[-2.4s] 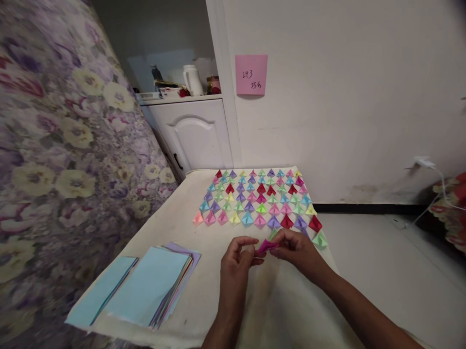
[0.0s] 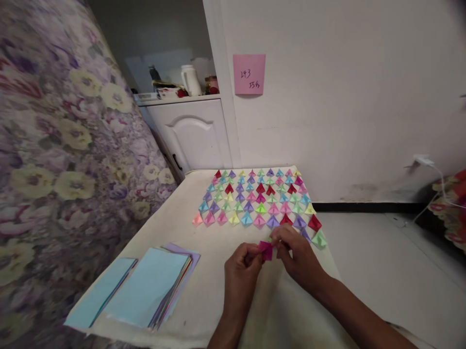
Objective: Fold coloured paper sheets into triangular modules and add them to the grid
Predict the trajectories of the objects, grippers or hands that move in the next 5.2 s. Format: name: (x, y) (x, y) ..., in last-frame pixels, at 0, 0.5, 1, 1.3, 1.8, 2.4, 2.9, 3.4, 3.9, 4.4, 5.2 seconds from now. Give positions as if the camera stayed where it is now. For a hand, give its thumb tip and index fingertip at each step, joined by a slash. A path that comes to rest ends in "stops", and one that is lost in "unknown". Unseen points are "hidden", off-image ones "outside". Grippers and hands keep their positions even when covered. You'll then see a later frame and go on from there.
magenta folded paper module: (266, 251) (266, 250) (267, 252) (269, 252) (270, 254) (272, 256) (270, 254) (264, 255) (264, 259) (263, 260) (263, 252)
left hand: (264, 254)/(263, 256) (265, 254)/(264, 255) (265, 257)/(267, 259) (265, 259)/(271, 261) (265, 259)/(271, 263) (267, 261)/(275, 256) (262, 255)/(264, 248) (261, 258)/(262, 245) (259, 259)/(267, 256) (259, 260)/(266, 257) (259, 256)/(261, 250)
right hand: (282, 245)/(276, 248) (279, 250)/(272, 249) (277, 252)/(271, 246) (280, 254)/(271, 250) (279, 255)/(272, 258) (279, 255)/(277, 261) (280, 254)/(280, 258) (276, 256)/(274, 260) (273, 257)/(271, 261) (272, 259)/(271, 263) (268, 255)/(267, 257)

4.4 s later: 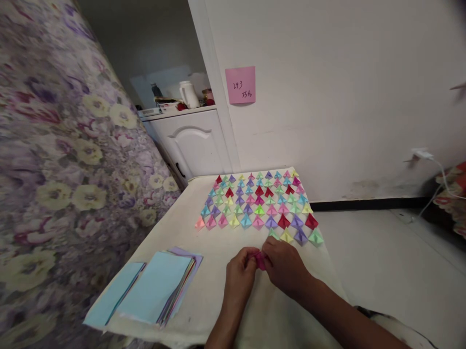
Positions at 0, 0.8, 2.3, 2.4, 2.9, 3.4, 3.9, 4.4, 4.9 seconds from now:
magenta folded paper module: (259, 259) (258, 250) (259, 251) (260, 254) (261, 255) (262, 260) (262, 276) hidden hidden
left hand: (255, 258)/(262, 255) (254, 254)/(256, 248) (261, 256)/(260, 245) (260, 255)/(259, 245) (261, 256)/(261, 246) (264, 266)/(267, 255) (248, 268)/(252, 265) (257, 271)/(260, 273) (259, 266)/(262, 270)
right hand: (268, 257)/(267, 261) (263, 253)/(262, 255) (270, 255)/(263, 251) (270, 254)/(263, 250) (272, 254)/(269, 257) (272, 255)/(268, 259) (270, 267)/(269, 274) (266, 270)/(266, 275) (265, 266)/(264, 272)

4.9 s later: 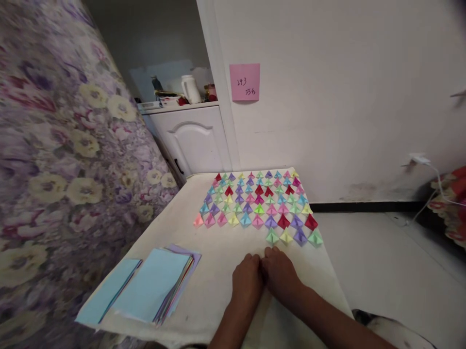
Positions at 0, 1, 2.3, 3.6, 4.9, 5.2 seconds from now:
magenta folded paper module: hidden (268, 272) (261, 264) (258, 267) (255, 241) (256, 232)
left hand: (259, 265)/(261, 269) (263, 270)/(265, 275) (254, 262)/(256, 267) (251, 263)/(255, 265) (251, 240)/(251, 245) (254, 231)/(254, 234)
right hand: (265, 265)/(263, 271) (287, 249)/(285, 251) (282, 256)/(280, 259) (270, 264)/(264, 268) (277, 263)/(271, 264) (274, 268)/(268, 269)

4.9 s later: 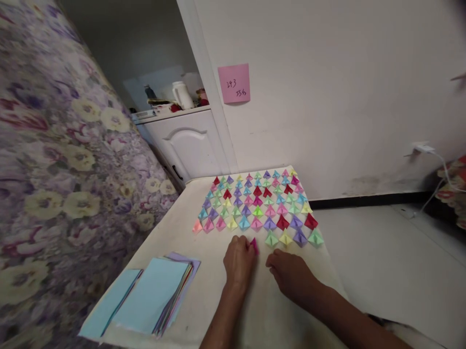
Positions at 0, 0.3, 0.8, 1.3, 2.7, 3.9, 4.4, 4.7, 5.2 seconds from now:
magenta folded paper module: (253, 245) (255, 235) stops
left hand: (249, 244)/(250, 250) (252, 234)/(253, 238) (241, 236)/(247, 237) (246, 239)/(251, 235) (254, 248)/(258, 239) (256, 243)/(259, 249) (257, 245)/(261, 246) unknown
right hand: (275, 267)/(269, 269) (273, 273)/(267, 274) (273, 284)/(269, 283) stops

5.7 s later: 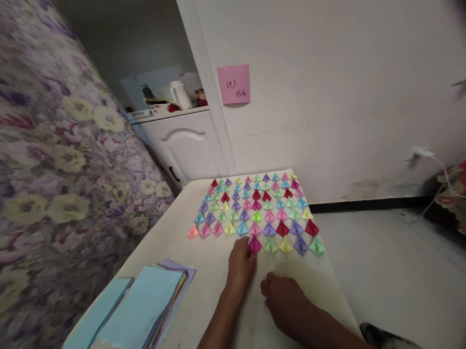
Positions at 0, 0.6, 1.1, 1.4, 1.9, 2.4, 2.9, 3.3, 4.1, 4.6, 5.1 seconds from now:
light blue paper sheet: (140, 304) (140, 304) (140, 304) (140, 304) (140, 304) (138, 315) (130, 316) (101, 327) outside outside outside
left hand: (251, 255)/(250, 239) (237, 265)/(239, 255) (208, 289)/(214, 278) (134, 334)/(143, 321) (152, 340)/(157, 323) (150, 337)/(153, 325) (136, 333)/(145, 332) (109, 333)/(121, 327) outside outside/(220, 338) outside/(186, 320)
right hand: (271, 302)/(266, 296) (263, 308)/(258, 309) (254, 313)/(254, 318) (256, 316)/(254, 324) (255, 316)/(254, 325) (255, 316)/(255, 324) (255, 316)/(255, 323) (256, 318)/(256, 323) outside/(262, 342) (283, 341)/(272, 322) (298, 319)/(297, 318)

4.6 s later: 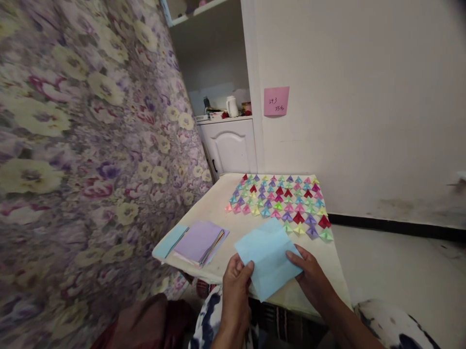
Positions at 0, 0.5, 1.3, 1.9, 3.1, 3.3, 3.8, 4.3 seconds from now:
light blue paper sheet: (269, 259) (278, 251) (275, 242) (278, 254) outside outside outside outside
left hand: (254, 261)/(251, 250) (263, 256)/(235, 234) (266, 249)/(260, 241) (265, 265)/(265, 254) (265, 317)/(264, 326) (260, 311)/(255, 322) (275, 331)/(280, 316) (273, 328)/(279, 308)
right hand: (289, 252)/(283, 249) (299, 244)/(299, 248) (293, 245)/(297, 222) (295, 262)/(292, 252) (289, 339)/outside outside (291, 331)/outside outside

